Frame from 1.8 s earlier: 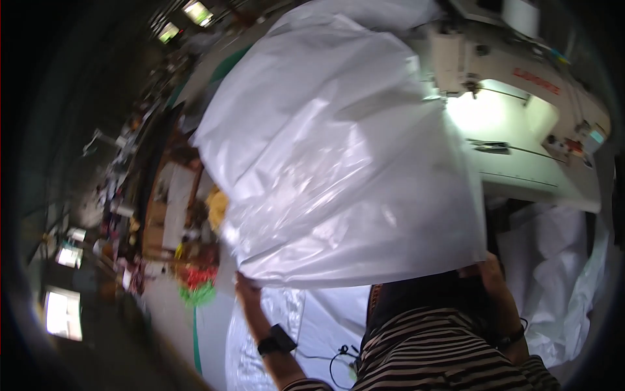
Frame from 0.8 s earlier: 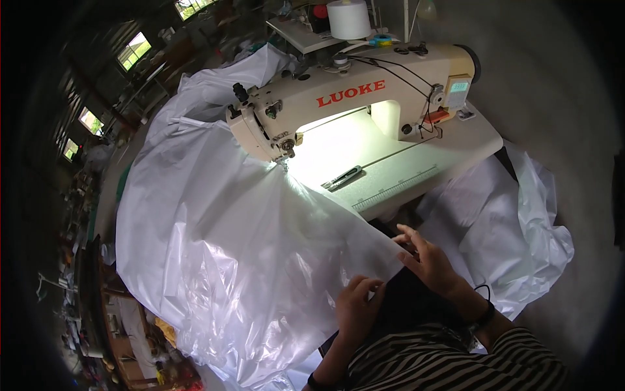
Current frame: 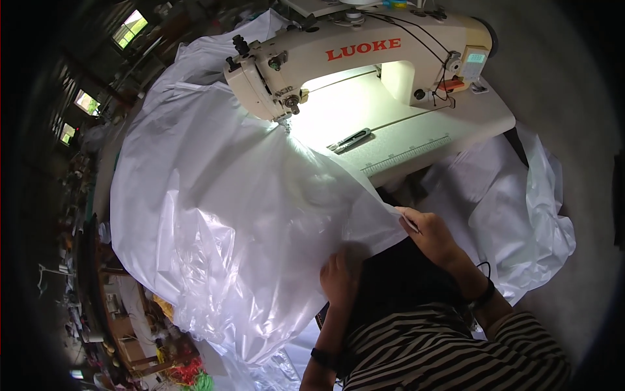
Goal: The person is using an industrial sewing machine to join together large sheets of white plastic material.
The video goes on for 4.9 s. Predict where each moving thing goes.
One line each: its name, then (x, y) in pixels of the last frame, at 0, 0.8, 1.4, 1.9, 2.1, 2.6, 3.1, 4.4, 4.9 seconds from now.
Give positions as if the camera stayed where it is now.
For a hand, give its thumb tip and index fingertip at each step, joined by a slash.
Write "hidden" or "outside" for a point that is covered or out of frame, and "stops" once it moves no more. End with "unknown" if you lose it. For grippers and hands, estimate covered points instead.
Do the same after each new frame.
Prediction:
large white plastic sheet: (239, 215) (240, 214) (211, 208) (190, 190) (185, 183) (175, 180) (179, 183) stops
left hand: (355, 261)/(345, 254) (416, 255)/(411, 252) (214, 315)/(216, 305) (173, 244)/(177, 239) (172, 213)/(179, 213) (201, 223)/(195, 231) (292, 169)/(290, 158) (295, 152)/(292, 155) (287, 145)/(283, 147)
right hand: (401, 221)/(396, 208) (395, 238)/(398, 201) (369, 273)/(354, 244) (327, 208)/(317, 186) (311, 178)/(308, 162) (313, 159)/(309, 155) (314, 159)/(308, 155) (303, 149)/(308, 149) (305, 149)/(306, 147)

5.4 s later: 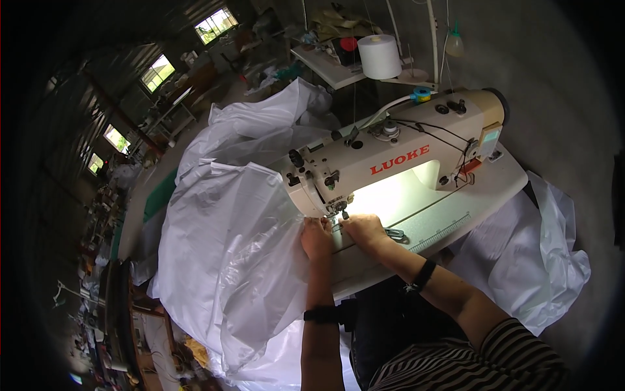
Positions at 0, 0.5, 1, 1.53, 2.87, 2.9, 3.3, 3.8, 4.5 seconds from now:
large white plastic sheet: (234, 259) (234, 267) (252, 274) (269, 288) (281, 303) stops
left hand: (327, 223)/(322, 222) (316, 280)/(301, 257) (356, 357)/(359, 351) (264, 281)/(242, 270) (339, 266)/(340, 252) (336, 258)/(338, 243) (339, 260)/(342, 243) (350, 267)/(350, 252) (353, 274)/(358, 260)
right hand: (345, 224)/(348, 226) (349, 232)/(350, 230) (347, 325)/(344, 319) (391, 352)/(383, 352) (390, 305)/(380, 283) (389, 305)/(380, 283) (380, 292)/(370, 271) (383, 286)/(377, 267) (378, 277)/(371, 259)

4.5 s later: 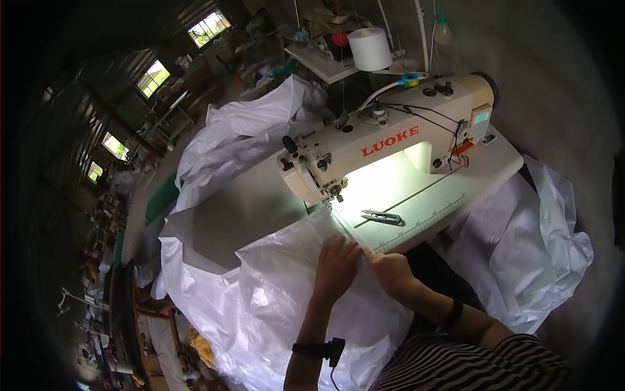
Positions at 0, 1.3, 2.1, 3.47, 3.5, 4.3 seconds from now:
left hand: (352, 261)/(356, 247) (275, 265)/(265, 249) (333, 319)/(328, 320) (324, 333)/(321, 330) (314, 338)/(312, 336) (277, 335)/(274, 335)
right hand: (377, 262)/(369, 245) (387, 331)/(379, 332) (408, 326)/(407, 324) (397, 316)/(385, 292) (395, 317)/(382, 294) (350, 246)/(349, 228)

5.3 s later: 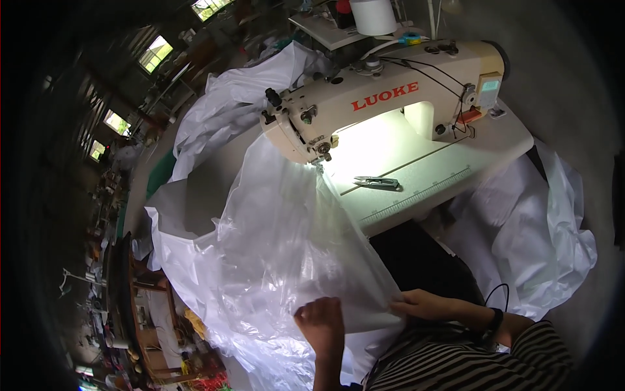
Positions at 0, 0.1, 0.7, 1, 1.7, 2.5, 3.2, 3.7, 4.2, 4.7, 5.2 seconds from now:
large white plastic sheet: (273, 259) (272, 258) (272, 253) (260, 243) (268, 245) (263, 247) (265, 256) (264, 250) (279, 242) (283, 246) (268, 246)
left hand: (338, 302)/(337, 302) (377, 316)/(378, 314) (302, 257)/(289, 236) (280, 215)/(270, 200) (271, 252)/(260, 237) (276, 284)/(266, 273) (251, 292)/(241, 283) (268, 263)/(252, 251) (249, 289)/(242, 280) (326, 340)/(336, 335) (273, 314)/(280, 305)
right hand: (392, 307)/(393, 311) (389, 298)/(385, 294) (378, 281)/(365, 254) (351, 237)/(343, 213) (366, 306)/(361, 298) (340, 271)/(325, 262) (344, 288)/(332, 276) (294, 224)/(288, 232) (439, 276)/(434, 272) (419, 272)/(424, 256) (384, 263)/(371, 238)

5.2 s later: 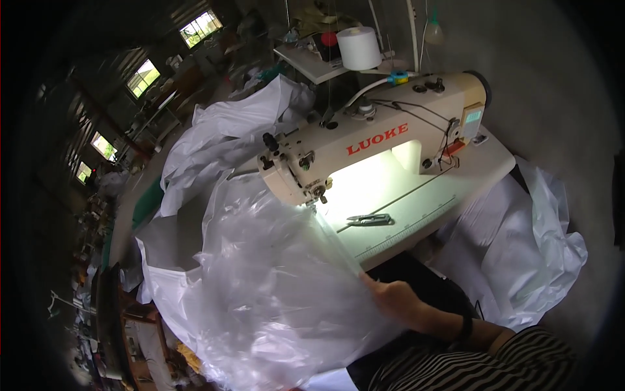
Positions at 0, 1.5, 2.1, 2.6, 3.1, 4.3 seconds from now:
large white plastic sheet: (264, 283) (248, 274) (246, 275) (253, 282) (244, 265) (246, 275)
left hand: (271, 348)/(277, 339) (192, 271)/(188, 268) (332, 332)/(332, 329) (354, 368)/(370, 361) (197, 336)/(199, 329) (390, 345)/(394, 330)
right hand: (380, 294)/(366, 271) (368, 292)/(364, 269) (368, 295)/(364, 275) (359, 276)/(351, 256) (339, 251)/(332, 234) (355, 260)/(363, 261)

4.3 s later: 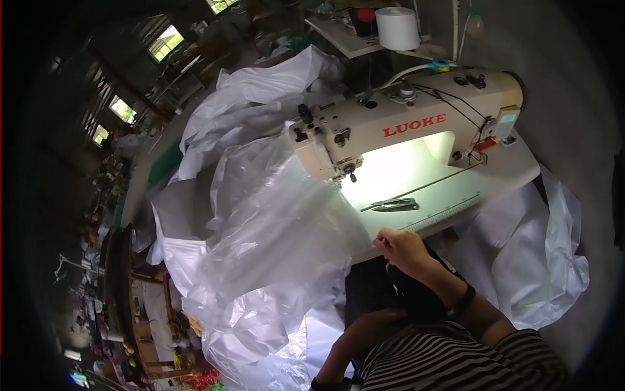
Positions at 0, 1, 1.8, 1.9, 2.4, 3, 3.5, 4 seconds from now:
large white plastic sheet: (264, 244) (268, 248) (261, 244) (263, 246) (258, 243) (255, 236) (254, 235) (246, 232)
left hand: (394, 330)/(401, 316) (326, 268)/(307, 246) (356, 278)/(356, 260) (359, 257)/(358, 243) (345, 207)/(339, 208) (343, 195)/(338, 195) (351, 225)/(355, 212) (330, 226)/(332, 208)
right hand: (374, 242)/(382, 243) (366, 243)/(371, 218) (381, 240)/(373, 226) (380, 240)/(373, 224) (380, 241)/(375, 224) (371, 229)/(365, 216) (371, 230)/(363, 214) (355, 226)/(350, 211)

